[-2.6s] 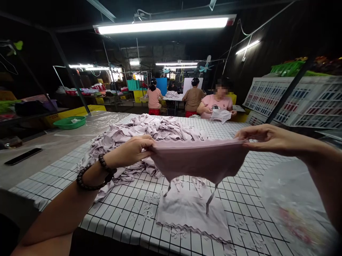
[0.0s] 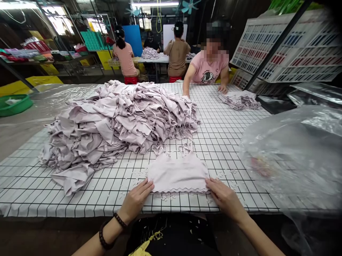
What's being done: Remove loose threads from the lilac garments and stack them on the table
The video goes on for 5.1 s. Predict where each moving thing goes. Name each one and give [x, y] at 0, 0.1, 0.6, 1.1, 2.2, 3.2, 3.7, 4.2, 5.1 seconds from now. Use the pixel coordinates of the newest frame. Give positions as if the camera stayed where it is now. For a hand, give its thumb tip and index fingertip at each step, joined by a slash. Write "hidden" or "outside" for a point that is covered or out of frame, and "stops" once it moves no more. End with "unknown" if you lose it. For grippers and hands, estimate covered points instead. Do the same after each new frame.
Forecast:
left hand: [147, 193]/[155, 187] [148, 193]/[155, 186] [193, 170]/[197, 169] [191, 170]/[195, 168] [192, 154]/[192, 160] [189, 167]/[185, 162] [188, 167]/[186, 165] stops
right hand: [212, 191]/[204, 186] [213, 189]/[206, 184] [190, 140]/[194, 140] [191, 131]/[193, 132] [192, 153]/[188, 153] [191, 158]/[192, 159] [189, 161]/[188, 162] stops

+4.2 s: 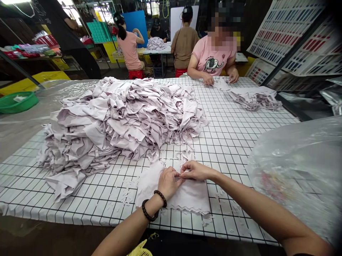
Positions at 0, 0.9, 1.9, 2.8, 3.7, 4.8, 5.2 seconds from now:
lilac camisole bra top: [174, 191] [173, 190] [173, 190] [169, 194] [164, 196] [169, 192] [171, 192]
left hand: [184, 179]/[181, 179] [183, 178]/[179, 179] [172, 175]/[170, 170] [162, 176]/[162, 171] [149, 164]/[154, 162] [155, 164]/[156, 167] [157, 174]/[155, 172]
right hand: [182, 177]/[183, 177] [182, 177]/[182, 177] [173, 161]/[173, 162] [160, 129]/[160, 129] [164, 167]/[145, 157] [156, 162]/[154, 157] [154, 168]/[159, 169]

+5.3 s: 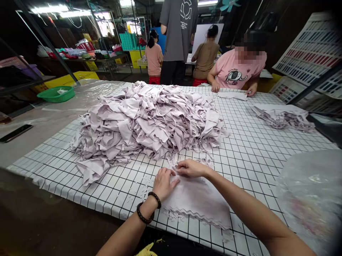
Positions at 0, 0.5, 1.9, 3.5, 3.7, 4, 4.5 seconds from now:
lilac camisole bra top: [194, 196] [194, 196] [191, 210] stops
lilac camisole bra top: hidden hidden hidden [183, 146] [179, 148] [176, 158] [175, 148]
left hand: [178, 179]/[175, 176] [179, 180]/[176, 179] [170, 166]/[169, 163] [162, 140]/[166, 141] unknown
right hand: [178, 172]/[181, 174] [180, 176]/[182, 179] [171, 117]/[175, 114] [199, 131]/[197, 134] [195, 136]/[193, 139] [184, 158]/[183, 148] [194, 147]/[190, 142]

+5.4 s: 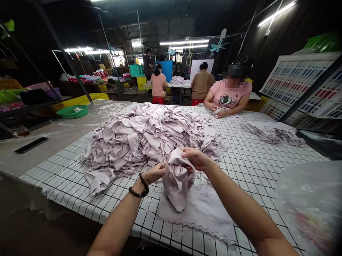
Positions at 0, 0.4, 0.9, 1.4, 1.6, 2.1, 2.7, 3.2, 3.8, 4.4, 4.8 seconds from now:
lilac camisole bra top: [177, 178] [175, 176] [181, 158] [177, 166] [178, 201] [173, 201] [172, 195] [172, 190] [173, 185] [181, 191] [186, 191]
left hand: [169, 173]/[176, 169] [163, 168]/[158, 164] [165, 174]/[162, 171] [148, 168]/[148, 158] [153, 203]/[158, 189] [162, 195]/[161, 189] [149, 184]/[146, 186] [151, 191]/[146, 178] [135, 183]/[140, 185] [166, 176]/[164, 176] [164, 185]/[165, 175]
right hand: [182, 157]/[177, 155] [197, 171]/[192, 165] [206, 144]/[206, 142] [210, 164]/[208, 159] [209, 214]/[205, 201] [195, 197]/[195, 199] [201, 187]/[201, 185] [201, 184]/[199, 179] [204, 177]/[204, 175] [195, 186]/[196, 179] [209, 182]/[209, 185]

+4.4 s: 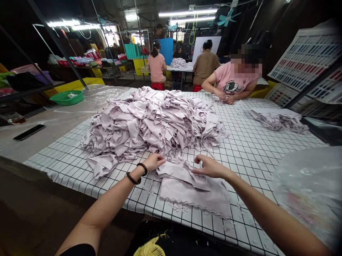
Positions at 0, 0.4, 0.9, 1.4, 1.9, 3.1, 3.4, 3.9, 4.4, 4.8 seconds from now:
lilac camisole bra top: [182, 174] [186, 174] [190, 177] [188, 179] [189, 190] [190, 170] [188, 169] [180, 160] [184, 166] [183, 164]
left hand: [167, 160]/[164, 161] [165, 169]/[166, 160] [164, 173]/[173, 167] [174, 168]/[176, 163] [172, 189]/[176, 183] [164, 190]/[162, 190] [165, 217]/[170, 197] [151, 194]/[149, 185] [172, 190]/[168, 183] [163, 190]/[157, 182]
right hand: [196, 169]/[197, 163] [209, 165]/[208, 169] [207, 166]/[205, 167] [200, 170]/[198, 172] [203, 182]/[198, 189] [215, 154]/[211, 157] [210, 142]/[207, 145] [210, 140]/[207, 142] [209, 136]/[200, 138] [211, 138]/[203, 140]

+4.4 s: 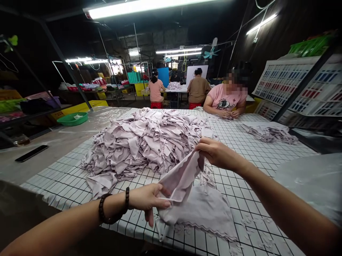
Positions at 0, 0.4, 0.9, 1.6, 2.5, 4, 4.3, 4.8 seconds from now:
lilac camisole bra top: [182, 180] [181, 178] [183, 182] [178, 174] [173, 172] [194, 206] stops
left hand: [172, 205]/[168, 200] [163, 206]/[157, 197] [169, 192]/[165, 196] [149, 177]/[144, 180] [143, 164]/[139, 162] [167, 195]/[162, 186] [211, 211]/[215, 208] [223, 226]/[223, 205]
right hand: [202, 151]/[195, 153] [204, 153]/[197, 155] [202, 154]/[197, 157] [206, 159]/[206, 162] [203, 163]/[205, 162] [226, 196]/[228, 196] [211, 184]/[206, 180] [205, 177]/[205, 176]

